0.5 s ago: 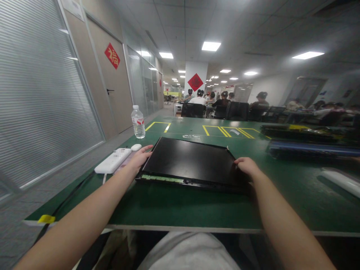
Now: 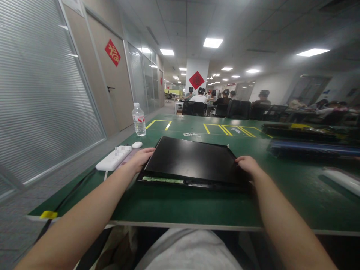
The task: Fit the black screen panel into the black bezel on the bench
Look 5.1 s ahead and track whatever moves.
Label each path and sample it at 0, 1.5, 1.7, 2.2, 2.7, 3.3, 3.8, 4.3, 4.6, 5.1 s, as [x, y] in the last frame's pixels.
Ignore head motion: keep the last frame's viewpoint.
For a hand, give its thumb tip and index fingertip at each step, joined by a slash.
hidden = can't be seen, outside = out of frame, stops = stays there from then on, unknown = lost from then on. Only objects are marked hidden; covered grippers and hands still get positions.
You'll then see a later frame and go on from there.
black screen panel: [192, 158] [196, 145] [202, 149] [228, 148] [252, 146] [255, 148] [255, 149] [253, 149] [249, 149] [248, 149]
left hand: [161, 155]/[160, 150] [154, 143]/[153, 139] [155, 143]/[155, 142] [163, 156]/[163, 151] [167, 166]/[166, 160] stops
right hand: [240, 166]/[234, 163] [242, 146]/[238, 145] [244, 143]/[239, 146] unknown

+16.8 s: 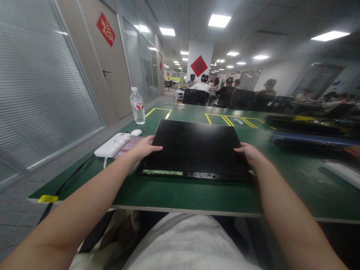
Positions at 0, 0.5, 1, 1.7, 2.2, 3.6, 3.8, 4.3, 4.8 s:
left hand: [166, 150]/[163, 139] [165, 151]/[162, 140] [165, 151]/[163, 140] [166, 151]/[163, 141] [165, 151]/[163, 141] [166, 151]/[163, 141] [166, 151]/[163, 141] [166, 150]/[162, 140] [162, 144]/[159, 139]
right hand: [234, 152]/[234, 145] [234, 152]/[234, 146] [234, 152]/[234, 146] [233, 152]/[234, 146] [234, 152]/[234, 145] [233, 152]/[234, 146] [234, 152]/[234, 146] [234, 151]/[234, 145] [239, 144]/[239, 141]

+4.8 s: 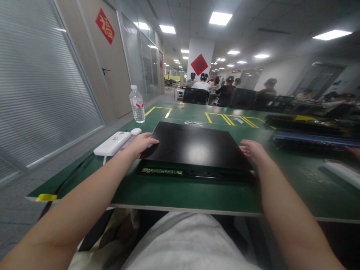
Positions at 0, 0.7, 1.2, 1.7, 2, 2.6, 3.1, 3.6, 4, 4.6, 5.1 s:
right hand: [240, 143]/[239, 140] [244, 137]/[237, 141] [245, 136]/[240, 143] [243, 139]/[238, 144] unknown

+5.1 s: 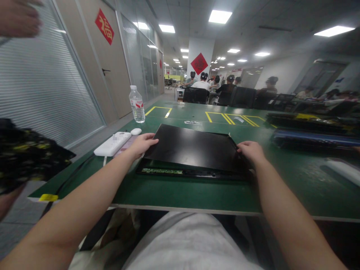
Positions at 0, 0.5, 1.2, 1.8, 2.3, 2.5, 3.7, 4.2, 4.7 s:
left hand: [162, 142]/[159, 137] [161, 147]/[159, 143] [158, 148]/[157, 144] [158, 148]/[158, 142] [163, 161]/[167, 149] [160, 167]/[167, 150] [156, 166]/[169, 150] [157, 166]/[168, 150] [162, 166]/[167, 152]
right hand: [239, 147]/[237, 148] [238, 146]/[237, 147] [238, 147]/[236, 147] [238, 147]/[236, 147] [238, 148]/[235, 148] [237, 147]/[235, 149] [237, 147]/[235, 148] [237, 147]/[235, 148] [229, 155]/[230, 148]

